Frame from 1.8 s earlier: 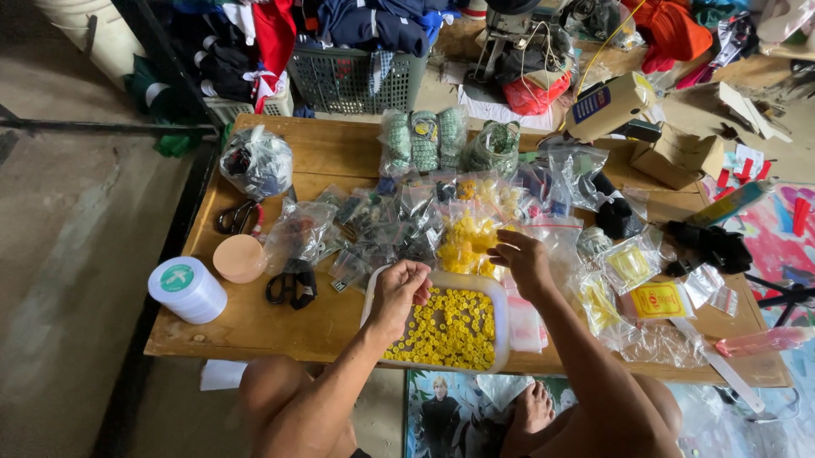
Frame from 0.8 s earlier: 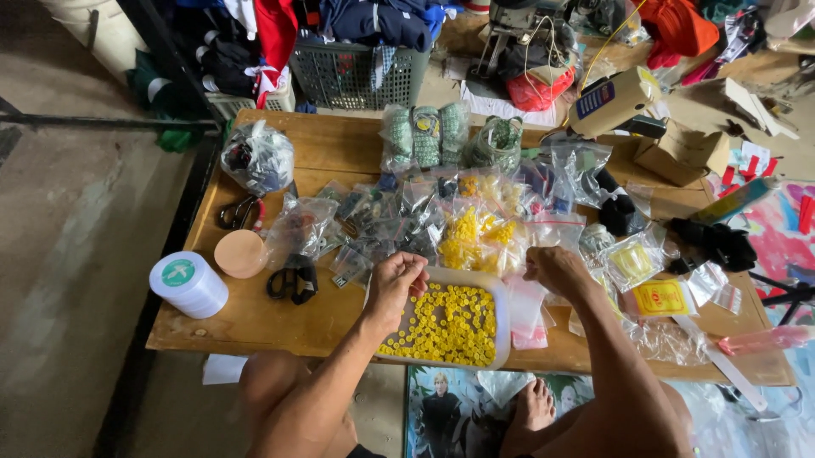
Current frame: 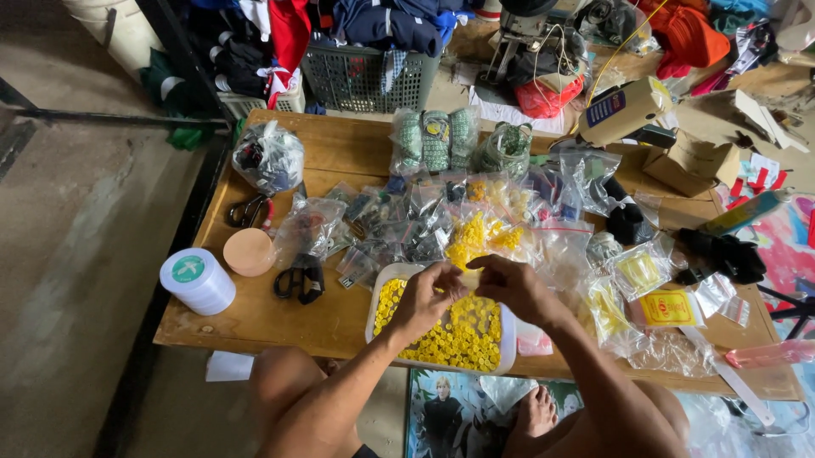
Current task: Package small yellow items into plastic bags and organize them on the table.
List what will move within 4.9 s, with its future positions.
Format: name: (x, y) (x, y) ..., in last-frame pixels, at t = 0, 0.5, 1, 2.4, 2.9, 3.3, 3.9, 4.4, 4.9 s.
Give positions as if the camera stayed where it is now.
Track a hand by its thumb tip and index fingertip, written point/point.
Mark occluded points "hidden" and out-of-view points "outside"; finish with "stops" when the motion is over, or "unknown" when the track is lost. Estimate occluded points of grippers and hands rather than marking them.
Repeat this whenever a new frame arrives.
small clear zip bag: (470, 293) (462, 298) (448, 290) (459, 303) (459, 304) (458, 303) (454, 306) (448, 299) (432, 283)
left hand: (470, 290)/(468, 285) (453, 278)/(460, 280) (459, 285)/(448, 291) (475, 314)/(475, 288) (469, 318)/(467, 276) (478, 314)/(469, 288) (473, 306)/(473, 298) (466, 301)/(466, 296) (454, 278)/(448, 273)
right hand: (481, 294)/(471, 271) (471, 282)/(470, 283) (463, 295)/(463, 273) (460, 300)/(454, 297) (463, 295)/(457, 292) (465, 294)/(455, 293) (459, 301)/(447, 296) (459, 291)/(452, 285) (444, 364)/(424, 311)

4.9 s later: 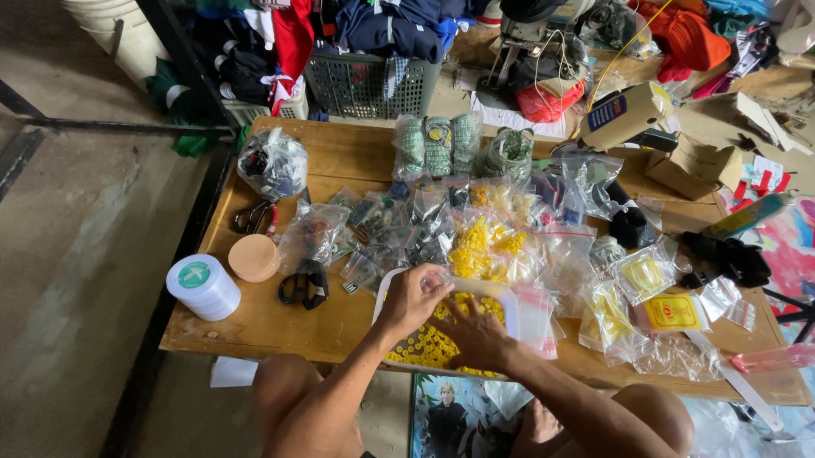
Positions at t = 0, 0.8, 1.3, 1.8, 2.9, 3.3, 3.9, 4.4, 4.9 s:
small clear zip bag: (433, 288) (440, 293) (440, 294) (439, 295) (450, 307) (437, 292) stops
left hand: (454, 282)/(448, 277) (457, 300)/(452, 286) (457, 302)/(453, 288) (455, 300)/(453, 281) (473, 323)/(468, 302) (453, 301)/(449, 282) stops
right hand: (445, 368)/(425, 316) (482, 371)/(441, 328) (459, 356)/(443, 328) (449, 346)/(451, 354) (468, 296)/(458, 294) (455, 346)/(457, 303) (436, 372)/(410, 360) (459, 374)/(447, 325) (459, 342)/(456, 347)

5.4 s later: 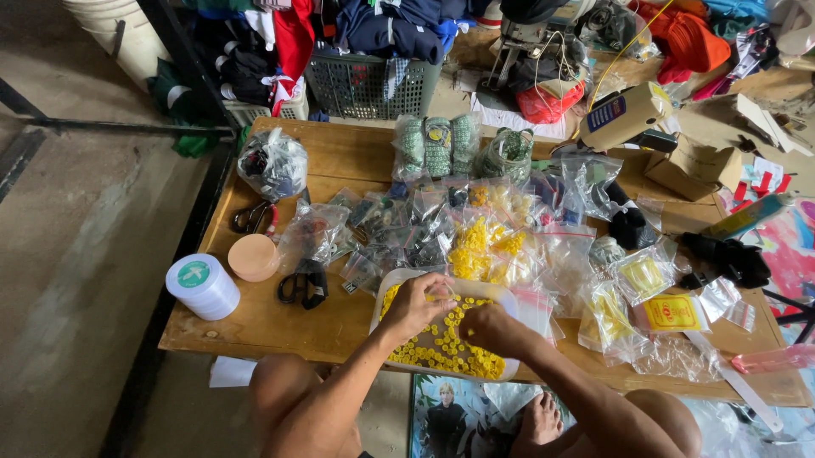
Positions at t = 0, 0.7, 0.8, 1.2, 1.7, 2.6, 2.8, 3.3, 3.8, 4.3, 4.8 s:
small clear zip bag: (439, 295) (453, 305) (453, 305) (434, 287) (435, 287) (435, 289) (437, 291) (438, 294) (439, 294) (451, 302) (457, 306)
left hand: (456, 303)/(453, 284) (473, 320)/(471, 294) (469, 319)/(469, 298) (451, 293)/(446, 276) (453, 296)/(450, 276) (453, 296)/(449, 279) (456, 298)/(452, 280) (456, 301)/(453, 286) (457, 302)/(454, 286) (466, 314)/(464, 291) (474, 322)/(470, 305)
right hand: (460, 337)/(458, 337) (464, 299)/(458, 296) (467, 295)/(461, 292) (480, 341)/(466, 311) (472, 344)/(456, 337) (456, 360)/(463, 322) (462, 371)/(446, 346) (468, 328)/(461, 330) (459, 345)/(454, 351) (475, 305)/(467, 298) (468, 300)/(454, 294)

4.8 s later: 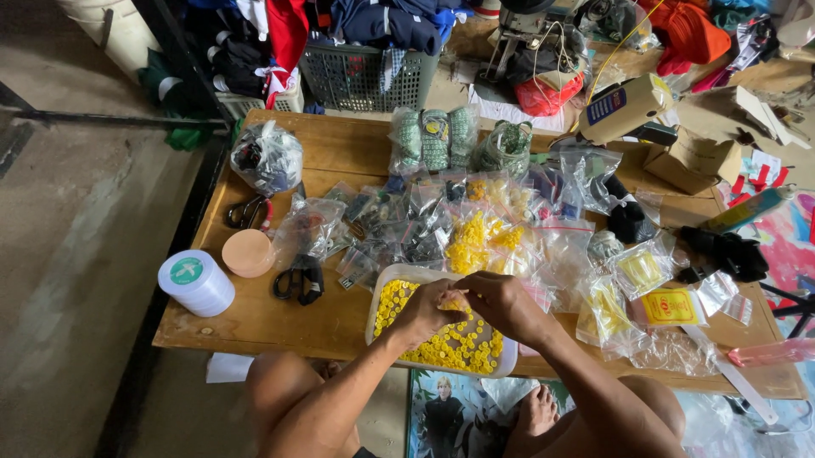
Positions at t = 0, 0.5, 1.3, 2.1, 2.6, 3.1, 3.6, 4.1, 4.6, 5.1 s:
small clear zip bag: (455, 303) (451, 293) (461, 294) (456, 300) (451, 294) (473, 242) stops
small clear zip bag: hidden hidden hidden hidden hidden hidden (532, 312) (530, 298) (460, 292) (455, 294)
left hand: (471, 317)/(468, 300) (472, 306)/(458, 284) (456, 289)/(457, 293) (461, 296)/(459, 298) (444, 276)/(442, 280) (432, 274)/(437, 273) (435, 278)/(441, 278) (439, 282)/(447, 283) (448, 275)/(460, 297) (460, 287)/(453, 302)
right hand: (466, 296)/(451, 290) (452, 304)/(452, 301) (469, 289)/(466, 275) (458, 295)/(456, 295) (463, 294)/(460, 298) (502, 235)/(504, 225) (521, 315)/(524, 289) (537, 273)/(534, 268) (471, 307)/(461, 270) (468, 301)/(463, 277)

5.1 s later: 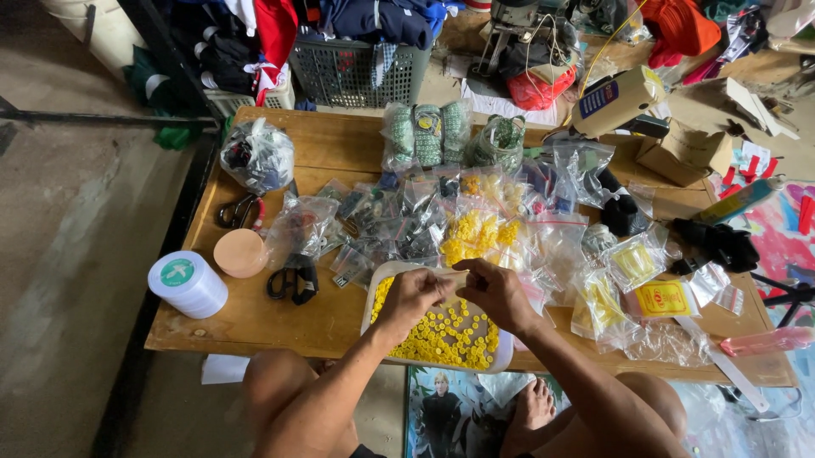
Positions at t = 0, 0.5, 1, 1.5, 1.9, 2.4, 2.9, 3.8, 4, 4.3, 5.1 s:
small clear zip bag: (451, 289) (453, 288) (444, 291) (450, 299) (448, 313) (441, 315) (450, 306) (426, 277) (424, 276) (419, 277) (401, 269)
left hand: (456, 282)/(449, 297) (452, 280)/(455, 283) (453, 284)/(447, 292) (452, 287)/(447, 292) (458, 292)/(438, 295) (464, 294)/(439, 298) (463, 277)/(465, 286) (448, 275)/(442, 269) (441, 277)/(437, 270) (436, 273)/(425, 276) (413, 264)/(408, 285)
right hand: (464, 296)/(458, 271) (465, 285)/(461, 261) (459, 290)/(453, 274) (459, 284)/(454, 277) (454, 297)/(451, 290) (453, 304)/(455, 302) (449, 303)/(441, 297) (471, 308)/(468, 300) (490, 350)/(495, 353) (495, 309)/(496, 313) (404, 318)/(406, 283)

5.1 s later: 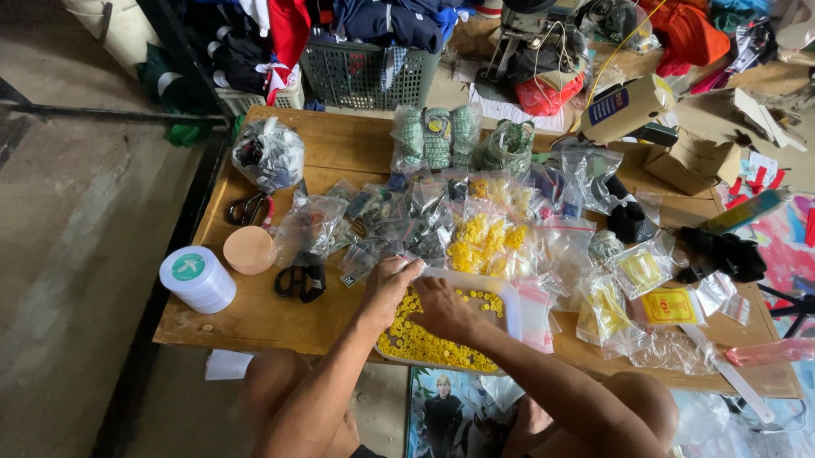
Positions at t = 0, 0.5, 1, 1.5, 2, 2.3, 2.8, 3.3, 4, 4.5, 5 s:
small clear zip bag: (409, 268) (406, 265) (407, 267) (407, 261) (426, 271) (432, 285) (443, 289) (444, 292) (426, 279) (442, 290) (447, 298)
left hand: (421, 263)/(415, 285) (415, 265)/(411, 283) (418, 265)/(415, 282) (419, 254)/(417, 270) (445, 271)/(439, 260) (452, 292)/(445, 271) (465, 302)/(451, 272) (469, 302)/(456, 275) (441, 280)/(435, 260) (453, 299)/(447, 276) (464, 308)/(457, 294)
right hand: (409, 317)/(412, 283) (429, 357)/(425, 353) (433, 358)/(422, 359) (446, 352)/(428, 348) (441, 339)/(431, 331) (454, 324)/(452, 319) (459, 276)/(460, 260) (466, 278)/(455, 266) (442, 336)/(436, 330) (472, 290)/(468, 279) (468, 281)/(453, 278)

